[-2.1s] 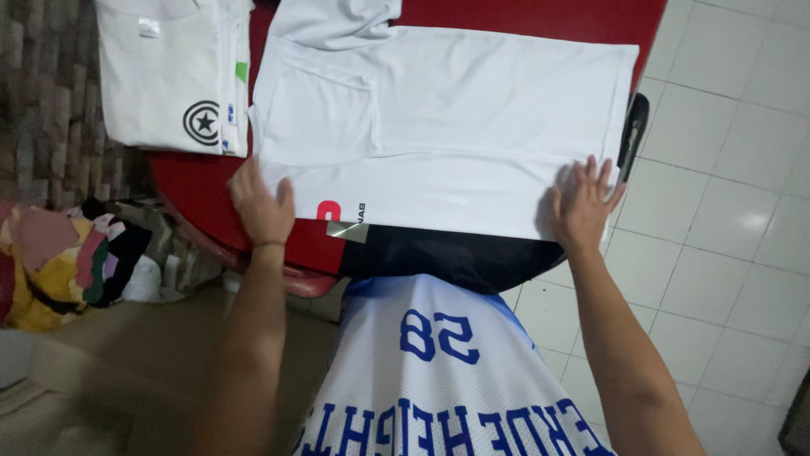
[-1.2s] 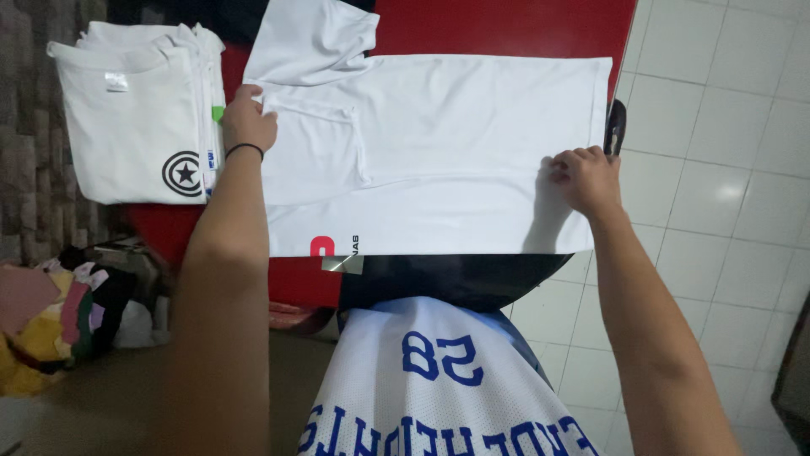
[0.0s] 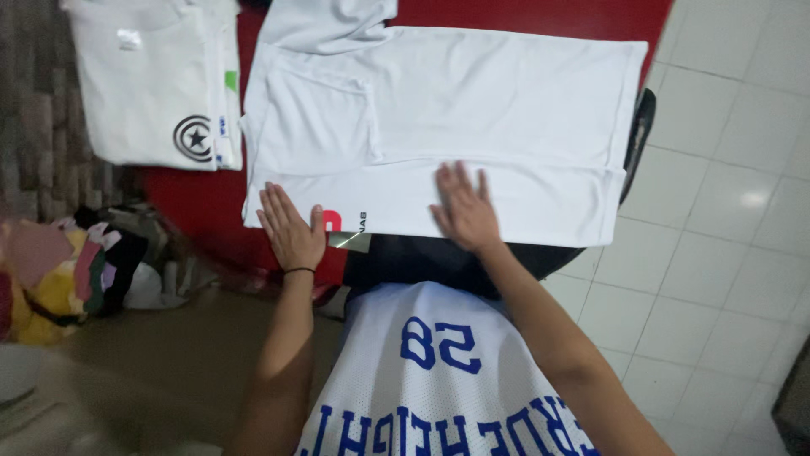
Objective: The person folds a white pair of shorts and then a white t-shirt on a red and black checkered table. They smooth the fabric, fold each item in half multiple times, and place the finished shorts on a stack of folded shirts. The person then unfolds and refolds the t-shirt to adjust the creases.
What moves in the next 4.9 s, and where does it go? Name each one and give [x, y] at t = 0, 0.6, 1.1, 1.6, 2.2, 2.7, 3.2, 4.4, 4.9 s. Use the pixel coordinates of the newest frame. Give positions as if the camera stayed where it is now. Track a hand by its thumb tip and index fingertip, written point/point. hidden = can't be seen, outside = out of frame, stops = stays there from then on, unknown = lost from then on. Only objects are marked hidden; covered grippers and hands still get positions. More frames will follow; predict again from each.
left hand: [319, 204]/[275, 182] [238, 230]/[230, 232] [263, 226]/[261, 228] [254, 226]/[255, 224] [250, 227]/[249, 228] [404, 219]/[398, 186] [430, 222]/[416, 182] [432, 218]/[419, 175] [435, 235]/[434, 194]
right hand: [436, 206]/[442, 170] [544, 209]/[575, 180] [538, 214]/[567, 186] [539, 215]/[565, 187] [537, 217]/[563, 189] [472, 220]/[483, 185] [574, 198]/[600, 166] [491, 210]/[511, 175] [469, 227]/[480, 191]

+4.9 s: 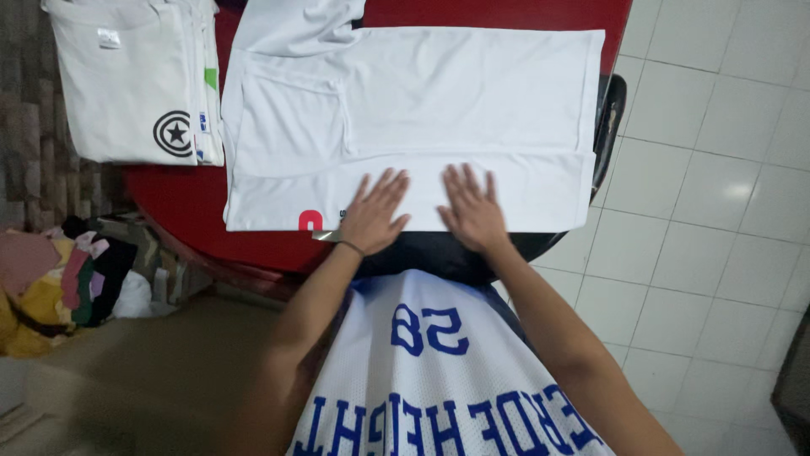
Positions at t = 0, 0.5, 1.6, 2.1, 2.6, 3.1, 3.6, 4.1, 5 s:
left hand: [408, 216]/[404, 176] [307, 201]/[268, 179] [284, 218]/[240, 205] [324, 144]/[289, 115] [318, 107]/[280, 81] [347, 98]/[304, 72] [366, 131]/[332, 91] [390, 203]/[371, 164] [294, 219]/[250, 200]
right hand: [441, 207]/[450, 171] [514, 196]/[540, 163] [510, 185]/[539, 155] [495, 183]/[522, 152] [497, 182]/[524, 153] [499, 184]/[526, 155] [492, 186]/[518, 156] [458, 191]/[473, 155] [539, 181]/[573, 156]

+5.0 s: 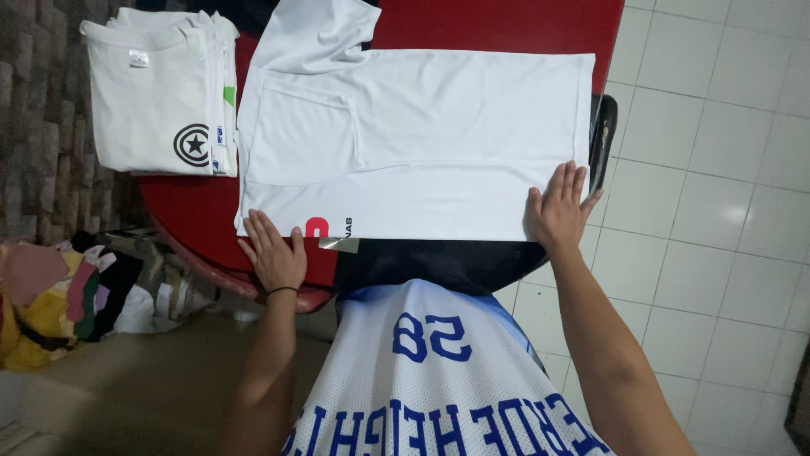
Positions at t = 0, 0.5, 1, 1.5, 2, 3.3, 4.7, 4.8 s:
left hand: [298, 228]/[257, 210] [418, 204]/[409, 166] [431, 194]/[420, 155] [431, 195]/[422, 155] [430, 197]/[420, 157] [247, 206]/[235, 211] [312, 197]/[278, 172] [315, 188]/[283, 160]
right hand: [534, 190]/[566, 165] [421, 206]/[429, 169] [437, 189]/[452, 154] [493, 177]/[519, 146] [469, 183]/[491, 147] [429, 203]/[441, 168] [506, 184]/[535, 155] [511, 183]/[540, 155]

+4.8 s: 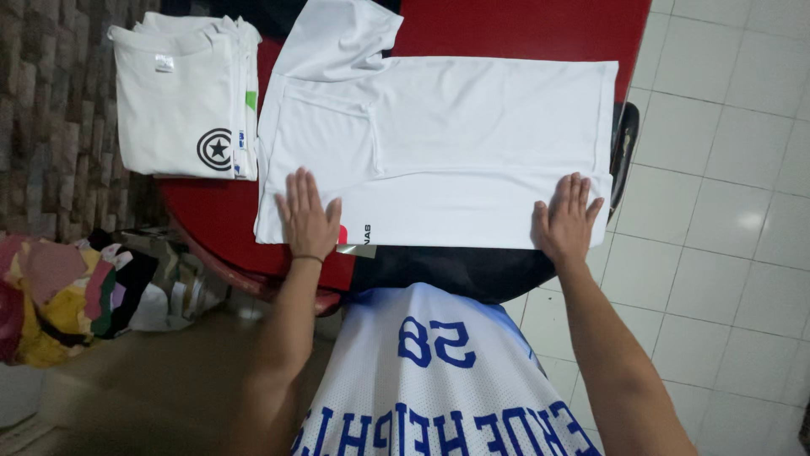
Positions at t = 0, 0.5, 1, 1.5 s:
left hand: [339, 198]/[309, 169] [364, 139]/[330, 108] [370, 137]/[336, 105] [356, 120]/[340, 87]
right hand: [538, 203]/[568, 176] [522, 203]/[550, 176] [520, 204]/[548, 178] [455, 162]/[455, 144]

